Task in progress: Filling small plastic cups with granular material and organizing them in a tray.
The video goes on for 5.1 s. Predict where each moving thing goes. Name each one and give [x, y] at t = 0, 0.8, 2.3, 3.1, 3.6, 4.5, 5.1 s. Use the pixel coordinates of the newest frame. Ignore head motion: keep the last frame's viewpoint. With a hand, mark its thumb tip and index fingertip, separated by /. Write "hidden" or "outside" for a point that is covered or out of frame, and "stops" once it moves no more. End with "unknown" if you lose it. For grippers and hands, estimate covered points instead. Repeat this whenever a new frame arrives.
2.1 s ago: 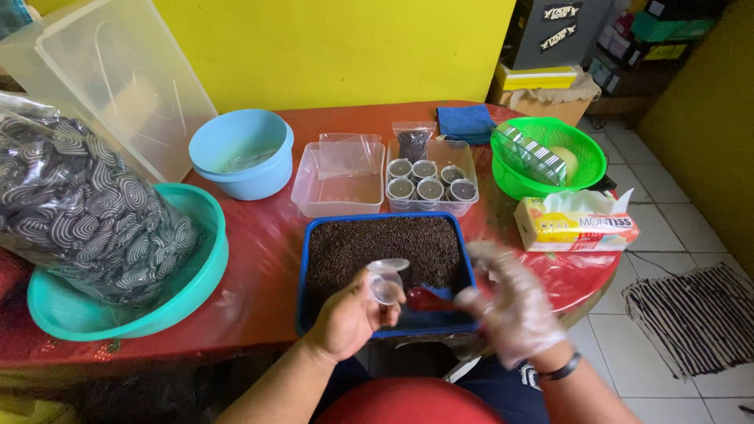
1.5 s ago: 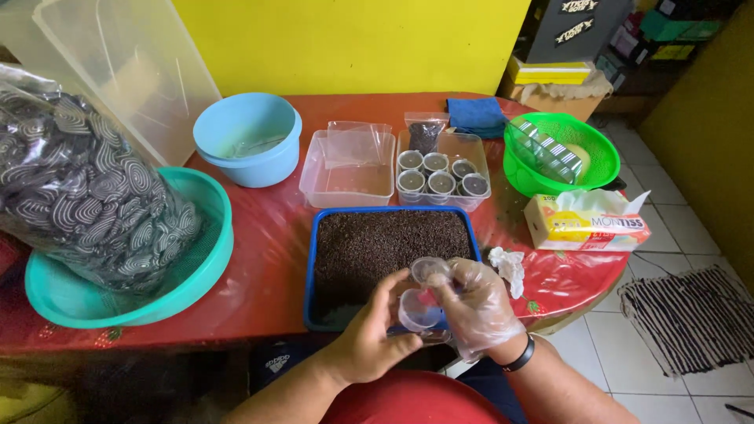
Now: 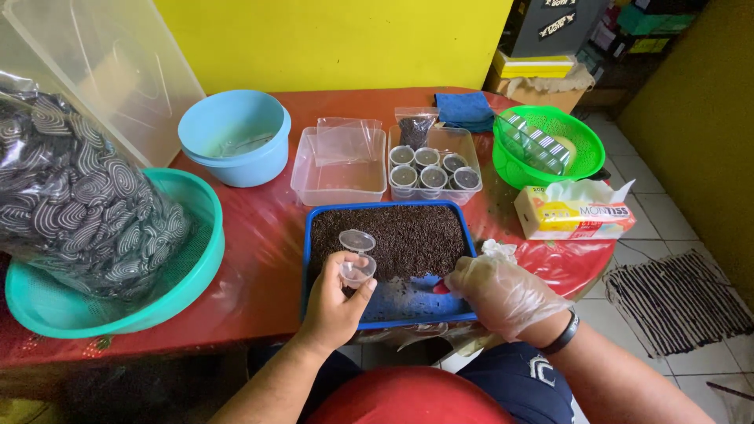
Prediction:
small clear plastic cup with hinged lid: [356, 270] [358, 270] [380, 275] [379, 275] [376, 275] [380, 279] [381, 279]
red plastic spoon: [445, 286] [459, 293] [442, 268] [424, 278] [422, 270] [426, 272] [428, 263]
left hand: [376, 281]/[360, 260] [373, 284]/[361, 264] [387, 294]/[378, 267] stops
right hand: [462, 284]/[453, 294] [453, 296]/[450, 300] [442, 269]/[437, 265] [418, 277]/[420, 274] [417, 269]/[415, 264] [419, 270]/[419, 266] [423, 254]/[423, 254]

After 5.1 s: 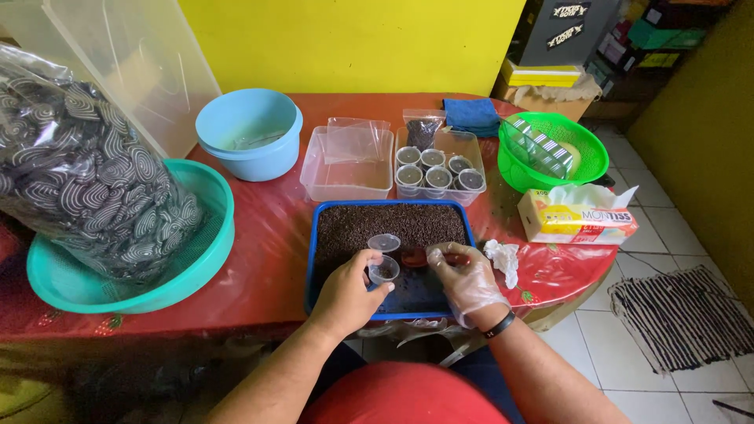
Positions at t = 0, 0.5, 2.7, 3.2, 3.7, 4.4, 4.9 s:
small clear plastic cup with hinged lid: [383, 270] [385, 273] [385, 284] [385, 284] [385, 284] [385, 284] [373, 241]
red plastic spoon: [429, 257] [431, 263] [429, 240] [429, 240] [429, 240] [408, 202] [409, 201]
left hand: [389, 288]/[379, 255] [392, 295]/[381, 264] [306, 319]/[307, 309] [316, 298]/[317, 286] [301, 258]/[304, 248] [292, 252]/[293, 242] [367, 247]/[369, 229]

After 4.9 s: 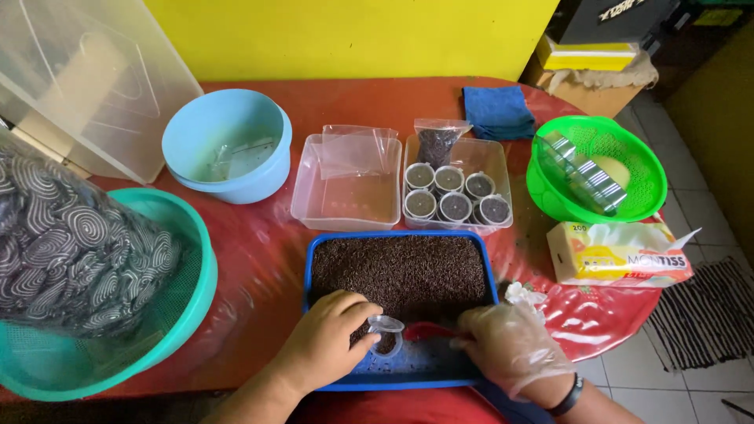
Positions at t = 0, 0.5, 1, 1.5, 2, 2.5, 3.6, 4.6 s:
small clear plastic cup with hinged lid: [384, 340] [388, 343] [394, 349] [404, 368] [401, 358] [384, 364] [384, 350] [387, 355]
red plastic spoon: [434, 331] [431, 358] [450, 374] outside outside [443, 404] [434, 381] outside
left hand: [377, 336]/[379, 313] [381, 344]/[381, 329] [382, 342]/[386, 333] [388, 328]/[387, 322] [384, 329]/[384, 313] [363, 356]/[376, 322] [380, 378]/[371, 324] [379, 377]/[372, 321]
right hand: [457, 343]/[471, 340] [430, 359]/[435, 354] [443, 339]/[425, 330] [428, 373]/[413, 362] [430, 358]/[429, 354] [430, 351]/[424, 341] [434, 342]/[425, 333] [440, 374]/[422, 361]

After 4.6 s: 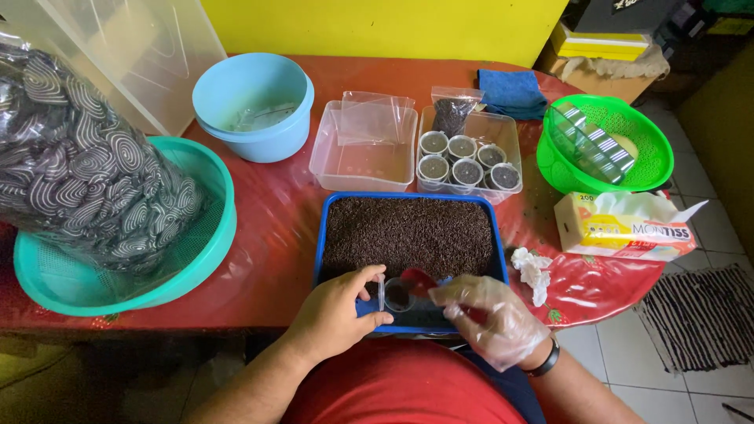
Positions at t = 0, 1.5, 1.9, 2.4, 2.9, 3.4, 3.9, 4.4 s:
red plastic spoon: [435, 292] [432, 293] [444, 279] [451, 271] [437, 290] [445, 276] [447, 283] [446, 282]
right hand: [449, 307]/[432, 297] [449, 310]/[438, 303] [448, 286]/[441, 275] [454, 278]/[447, 269] [449, 305]/[439, 296] [449, 283]/[444, 271] [455, 295]/[448, 287] [454, 290]/[446, 281]

